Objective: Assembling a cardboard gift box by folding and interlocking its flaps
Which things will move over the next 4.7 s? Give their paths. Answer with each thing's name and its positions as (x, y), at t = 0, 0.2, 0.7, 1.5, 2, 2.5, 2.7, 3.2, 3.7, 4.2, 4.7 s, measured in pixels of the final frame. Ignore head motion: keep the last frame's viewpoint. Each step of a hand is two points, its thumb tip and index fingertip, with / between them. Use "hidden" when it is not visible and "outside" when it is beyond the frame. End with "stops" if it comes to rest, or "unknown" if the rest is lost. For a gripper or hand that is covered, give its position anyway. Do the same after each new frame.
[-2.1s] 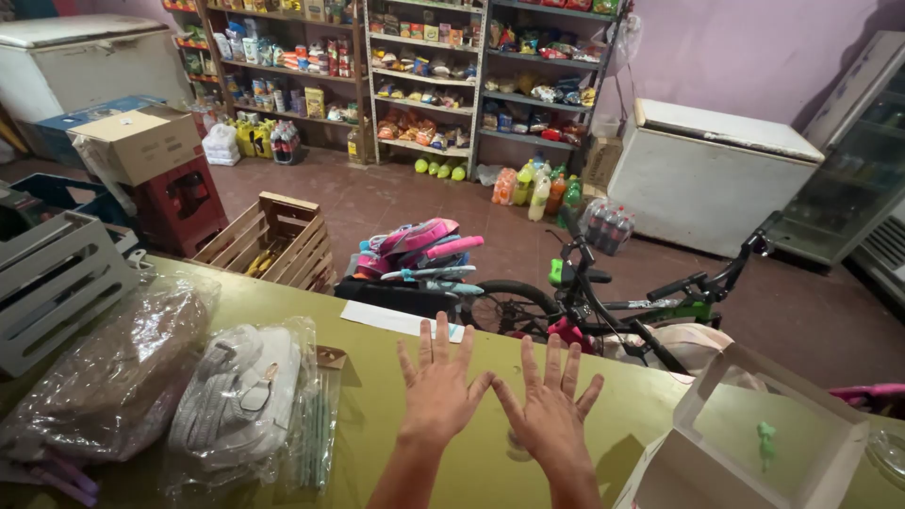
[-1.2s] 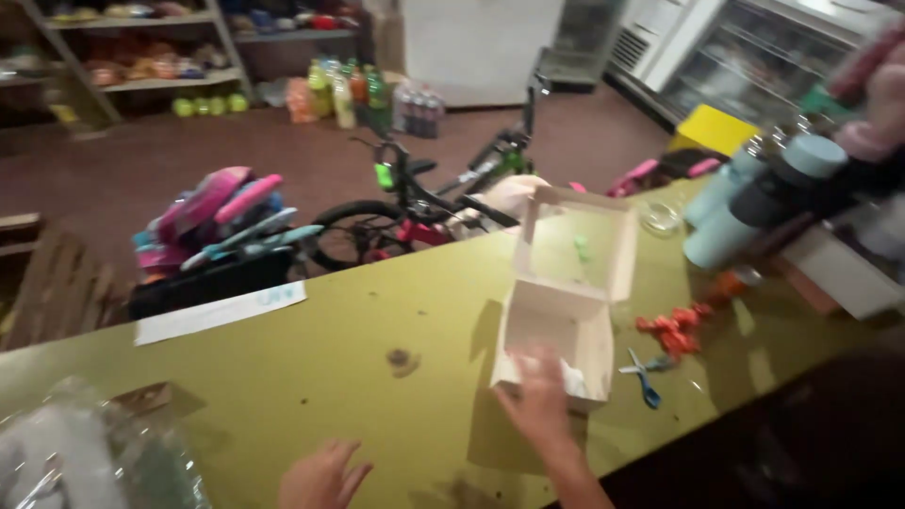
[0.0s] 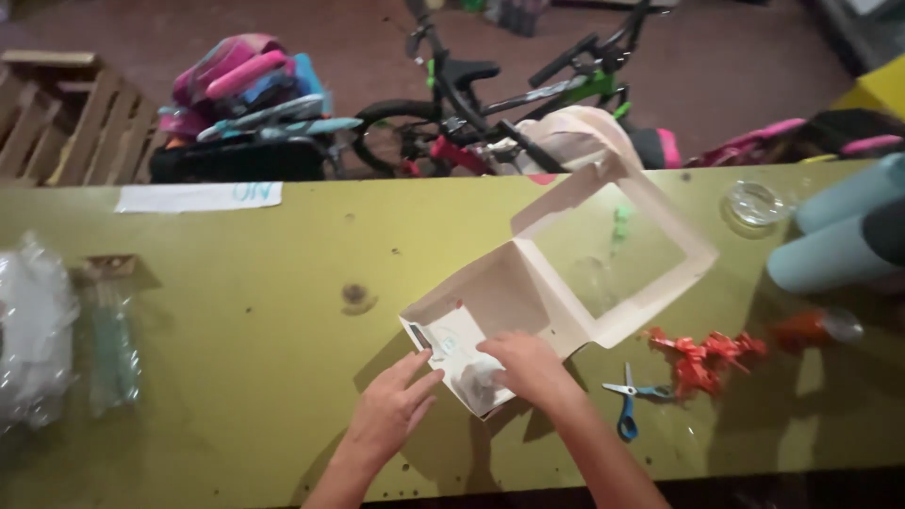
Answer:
cardboard gift box with window lid: (549, 290) (556, 293) (563, 311) stops
white tea bag with yellow string: (479, 373) (485, 376) (479, 362) (333, 305) (323, 302) (338, 306) stops
green tea sachet with red logo: (420, 336) (420, 336) (423, 340) (426, 345) (436, 338) (440, 327) (396, 329) (318, 320) (324, 338) (288, 350) (286, 351)
white tea bag with paper tag: hidden (477, 402) (477, 402) (477, 402) (477, 402) (477, 402) (477, 402) (472, 397) (472, 391) (402, 322) (337, 344)
left hand: (433, 397)/(443, 372) (432, 395)/(441, 379) (473, 382)/(467, 332) (328, 314)/(317, 307) (385, 316)/(369, 295) (422, 341)/(413, 305) (409, 338)/(410, 318) (318, 316)/(313, 313) (313, 331)/(319, 331) (276, 346)/(282, 342) (340, 356)/(329, 325)
right hand: (495, 373)/(482, 352) (499, 380)/(493, 365) (483, 374)/(489, 369) (433, 361)/(440, 341) (428, 354)/(448, 340) (453, 329)/(457, 325) (415, 338)/(404, 330) (481, 396)/(477, 382) (476, 390)/(474, 390) (400, 330)/(412, 318) (432, 320)/(432, 296)

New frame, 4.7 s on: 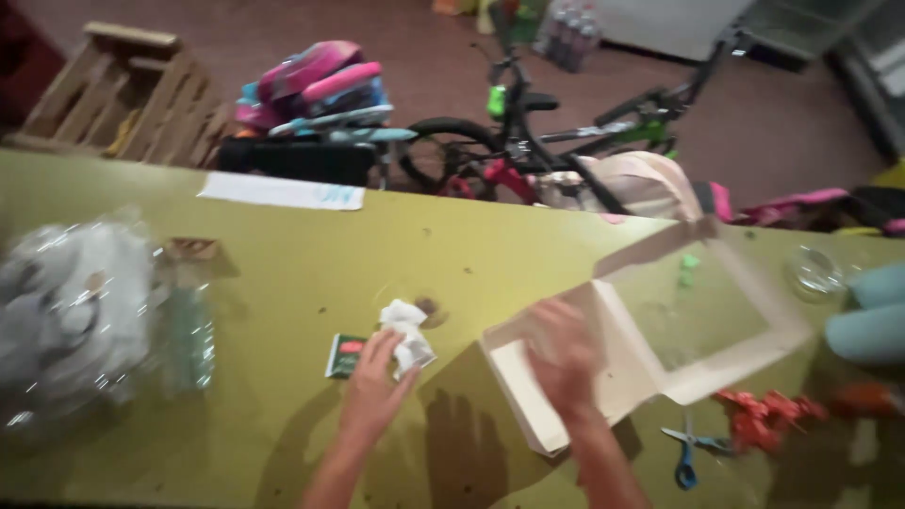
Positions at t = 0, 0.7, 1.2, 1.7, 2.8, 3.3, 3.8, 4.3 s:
cardboard gift box with window lid: (632, 339) (629, 336) (616, 341) (605, 317) (591, 313) (596, 297) (618, 307) (572, 352)
left hand: (416, 365)/(404, 333) (514, 383)/(512, 331) (528, 467)/(529, 421) (520, 397)/(519, 394) (503, 370)/(507, 347) (522, 373)/(517, 370) (577, 370)/(568, 363) (544, 381)/(532, 372)
right hand: (524, 336)/(529, 313) (680, 384)/(704, 358) (675, 378)/(703, 364) (619, 385)/(650, 347) (539, 345)/(544, 342) (567, 354)/(575, 334) (613, 398)/(658, 367) (629, 392)/(637, 364)

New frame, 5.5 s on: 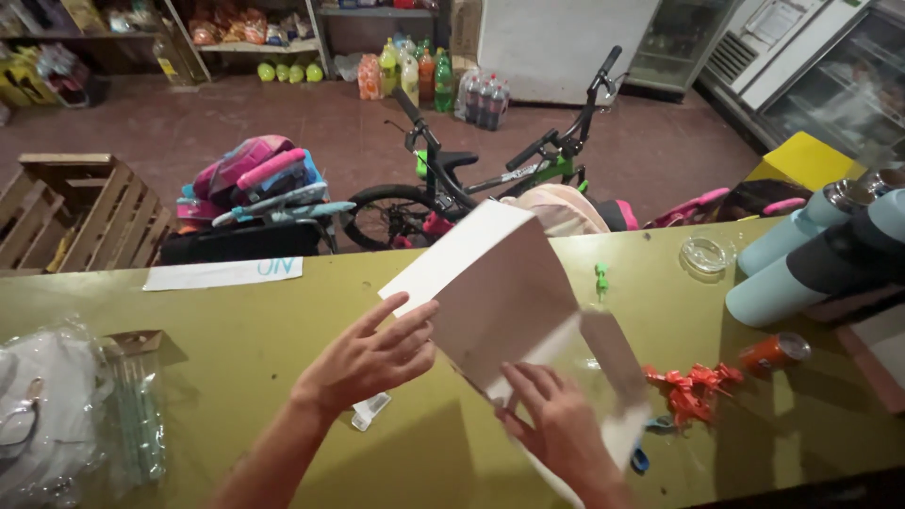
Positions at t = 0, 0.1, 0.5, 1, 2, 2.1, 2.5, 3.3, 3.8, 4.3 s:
cardboard gift box with window lid: (523, 332) (523, 338) (502, 348) (483, 376) (518, 303) (522, 305) (560, 310) (456, 314) (461, 333) (495, 337)
left hand: (400, 343)/(430, 350) (405, 333)/(419, 350) (398, 337)/(404, 351) (409, 375)/(416, 383) (502, 435)/(481, 380) (501, 438)/(479, 379) (498, 428)/(477, 364) (484, 378)/(487, 385) (465, 345)/(472, 334) (486, 374)/(491, 350)
right hand: (496, 412)/(503, 365) (483, 407)/(484, 369) (485, 371)/(483, 360) (534, 338)/(549, 313) (606, 322)/(656, 293) (615, 337)/(666, 310) (602, 353)/(636, 351) (534, 379)/(543, 374) (531, 356)/(536, 308) (540, 348)/(539, 338)

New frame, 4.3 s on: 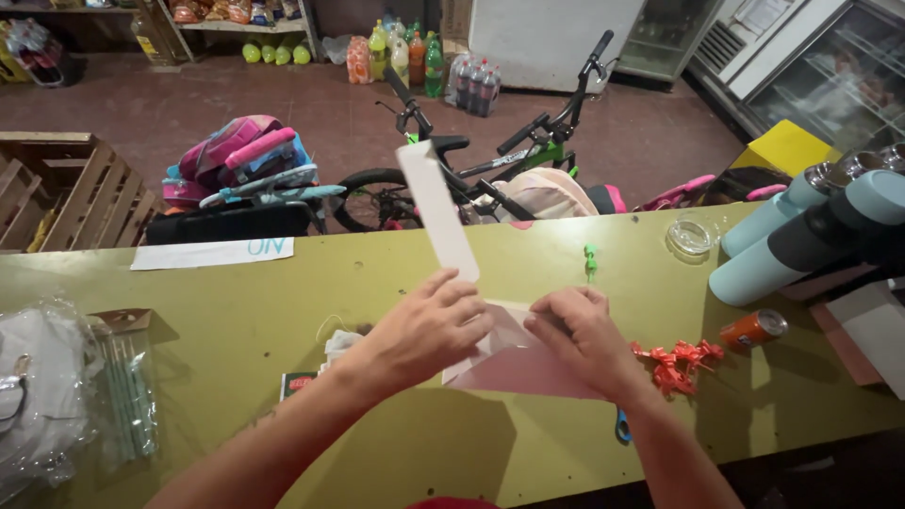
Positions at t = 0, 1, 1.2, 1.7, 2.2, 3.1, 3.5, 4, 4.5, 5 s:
cardboard gift box with window lid: (488, 314) (466, 308) (450, 301) (448, 310) (447, 308) (470, 309) (454, 301) (472, 329) (489, 338) (482, 330)
left hand: (479, 350)/(484, 326) (478, 380)/(489, 345) (487, 353)/(462, 356) (485, 361)/(466, 367) (473, 359)/(462, 369) (469, 354)/(471, 369) (485, 361)/(466, 346) (442, 341)/(448, 320) (500, 410)/(525, 355) (490, 413)/(508, 368)
right hand: (532, 324)/(531, 314) (521, 349)/(527, 346) (517, 347)/(525, 349) (518, 343)/(526, 347) (518, 343)/(524, 344) (501, 359)/(526, 372) (510, 352)/(527, 365) (536, 350)/(551, 361) (519, 331)/(528, 354) (514, 335)/(499, 306)

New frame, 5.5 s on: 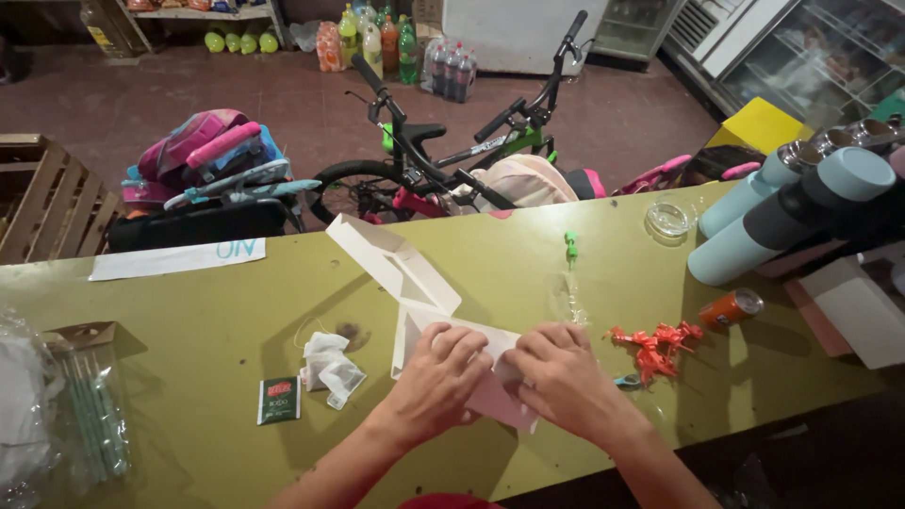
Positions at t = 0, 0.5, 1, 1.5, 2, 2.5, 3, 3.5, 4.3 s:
cardboard gift box with window lid: (441, 328) (441, 324) (458, 322) (468, 313) (475, 316) (476, 307) (502, 288) (511, 324) (532, 338)
left hand: (468, 411)/(485, 356) (470, 413)/(474, 347) (463, 407)/(481, 324) (450, 380)/(459, 315) (510, 465)/(549, 415) (460, 393)/(460, 376) (421, 358)/(419, 320) (442, 369)/(448, 344) (448, 372)/(439, 357)
right hand: (519, 384)/(514, 365) (528, 370)/(539, 359) (556, 394)/(555, 392) (516, 362)/(505, 349) (424, 328)/(403, 303) (484, 322)/(472, 281) (513, 341)/(512, 332) (502, 353)/(501, 335) (486, 366)/(485, 354)

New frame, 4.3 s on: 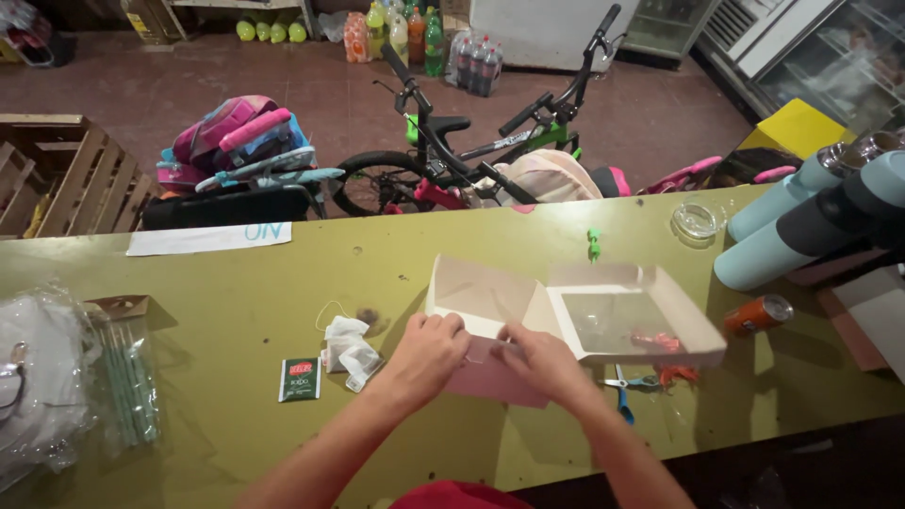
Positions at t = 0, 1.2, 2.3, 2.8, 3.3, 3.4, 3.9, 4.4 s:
cardboard gift box with window lid: (552, 332) (545, 311) (548, 332) stops
left hand: (465, 362)/(457, 347) (467, 358)/(456, 349) (464, 357)/(465, 361) (460, 359)/(467, 361) (461, 362)/(465, 365) (460, 361)/(465, 365) (459, 364)/(462, 367) (459, 364)/(468, 360)
right hand: (504, 358)/(503, 346) (486, 378)/(494, 369) (483, 363)/(490, 363) (482, 361)/(483, 361) stops

